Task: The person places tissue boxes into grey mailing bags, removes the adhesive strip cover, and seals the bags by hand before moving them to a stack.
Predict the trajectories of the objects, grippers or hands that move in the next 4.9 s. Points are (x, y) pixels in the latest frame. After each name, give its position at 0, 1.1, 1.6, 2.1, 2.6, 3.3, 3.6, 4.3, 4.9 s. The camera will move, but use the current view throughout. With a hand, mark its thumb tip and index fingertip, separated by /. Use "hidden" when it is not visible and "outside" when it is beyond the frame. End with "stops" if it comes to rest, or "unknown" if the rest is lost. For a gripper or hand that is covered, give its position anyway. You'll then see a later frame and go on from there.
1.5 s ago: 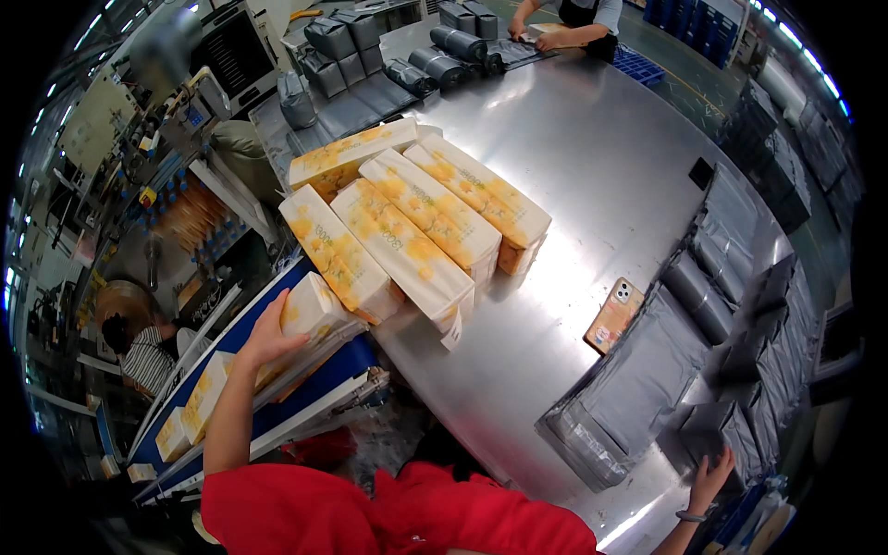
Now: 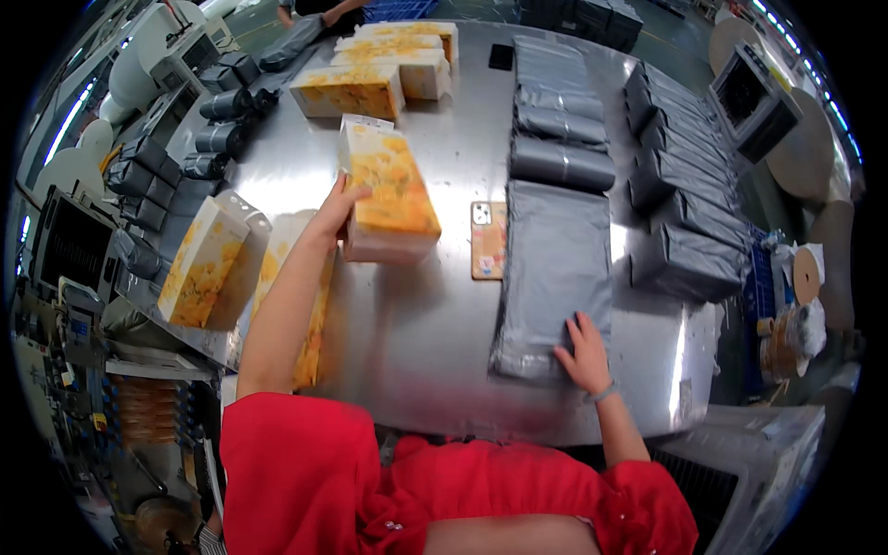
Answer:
yellow floral tissue box: (388, 191) (541, 411) hidden hidden hidden hidden hidden hidden hidden
grey mailing bag: (555, 277) (556, 267) (555, 289) (555, 291) (564, 282) (598, 266) (682, 300) (701, 297) (701, 297)
yellow floral tissue box: hidden (401, 401) (401, 401) (401, 401) (401, 401) (401, 401) (401, 401) (582, 405) (587, 429)
left hand: (369, 195)/(357, 175) (512, 343)/(504, 336) (509, 410)/(492, 414) (475, 474)/(476, 468) (507, 366)/(505, 365) (586, 363)/(563, 325) (484, 313)/(478, 285) (500, 414)/(491, 374) (516, 331)/(514, 326)
right hand: (560, 344)/(574, 317) (591, 350)/(592, 348) (585, 396)/(583, 402) (595, 412)/(587, 394) (605, 366)/(602, 364) (632, 327)/(637, 285) (726, 316)/(728, 278) (604, 301)/(603, 281) (596, 339)/(600, 333)

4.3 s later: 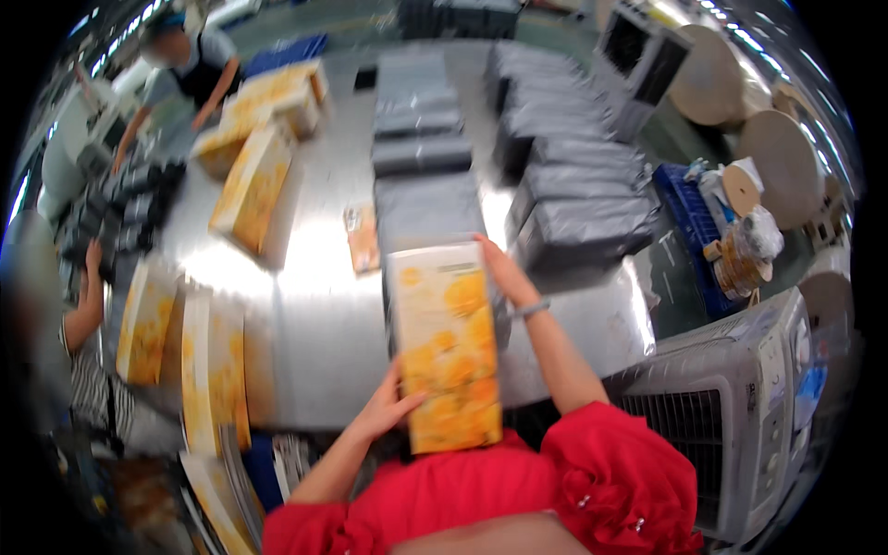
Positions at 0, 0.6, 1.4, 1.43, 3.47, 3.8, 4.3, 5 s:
yellow floral tissue box: (447, 347) (478, 378) hidden hidden hidden hidden hidden hidden
grey mailing bag: (427, 215) (452, 235) (444, 270) (448, 273) (601, 270) stops
yellow floral tissue box: (215, 368) (215, 368) (215, 368) (215, 368) (213, 289) (229, 302) (472, 379) (458, 376)
grey mailing bag: hidden hidden hidden hidden (433, 259) (433, 259) (433, 259) (435, 237)
left hand: (408, 390)/(392, 354) (407, 310)/(403, 306) (437, 386)/(426, 386) (453, 383)/(442, 381) (255, 290)/(218, 261) (230, 319)/(200, 283) (398, 363)/(395, 344) (408, 320)/(403, 318)
right hand: (480, 259)/(479, 243) (490, 299)/(491, 292) (505, 354)/(508, 360) (505, 356)/(509, 361) (649, 281)/(643, 241) (574, 281)/(581, 243) (490, 287)/(483, 282) (490, 311)/(492, 303)

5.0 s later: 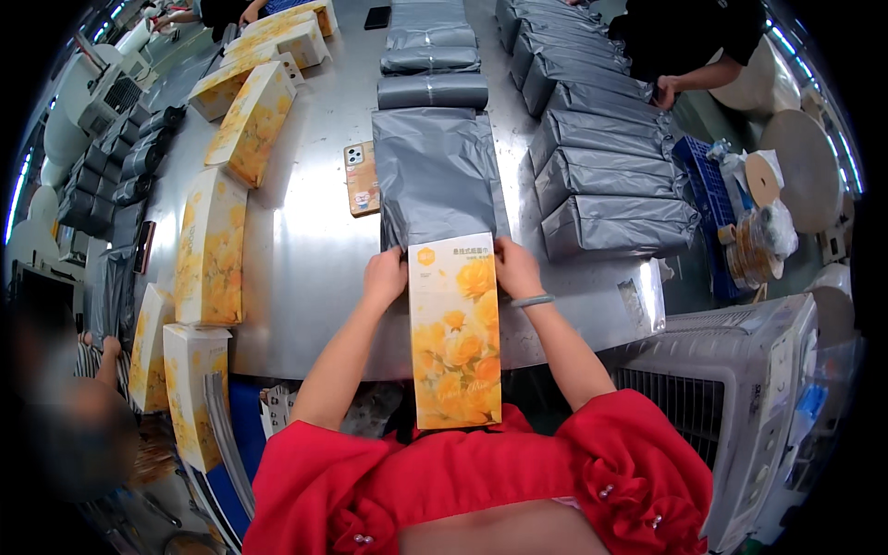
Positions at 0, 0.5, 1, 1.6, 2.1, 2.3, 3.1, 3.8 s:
grey mailing bag: (437, 178) (440, 220) (442, 221) (440, 204) (441, 177) (447, 171) (617, 221) (621, 237)
yellow floral tissue box: (211, 247) (211, 247) (211, 247) (211, 247) (211, 247) (211, 247) (211, 247) (287, 280)
left hand: (406, 266)/(401, 264) (404, 347)/(387, 355) (502, 331)/(496, 322) (392, 327)/(405, 321) (401, 243)/(392, 233) (417, 222)/(395, 199) (343, 293)/(319, 269) (309, 321)/(273, 278)
right hand: (494, 262)/(497, 253) (505, 329)/(514, 316) (502, 333)/(493, 328) (511, 309)/(490, 305) (488, 236)/(497, 248) (472, 206)/(480, 194) (662, 229)/(673, 211) (513, 303)/(510, 281)

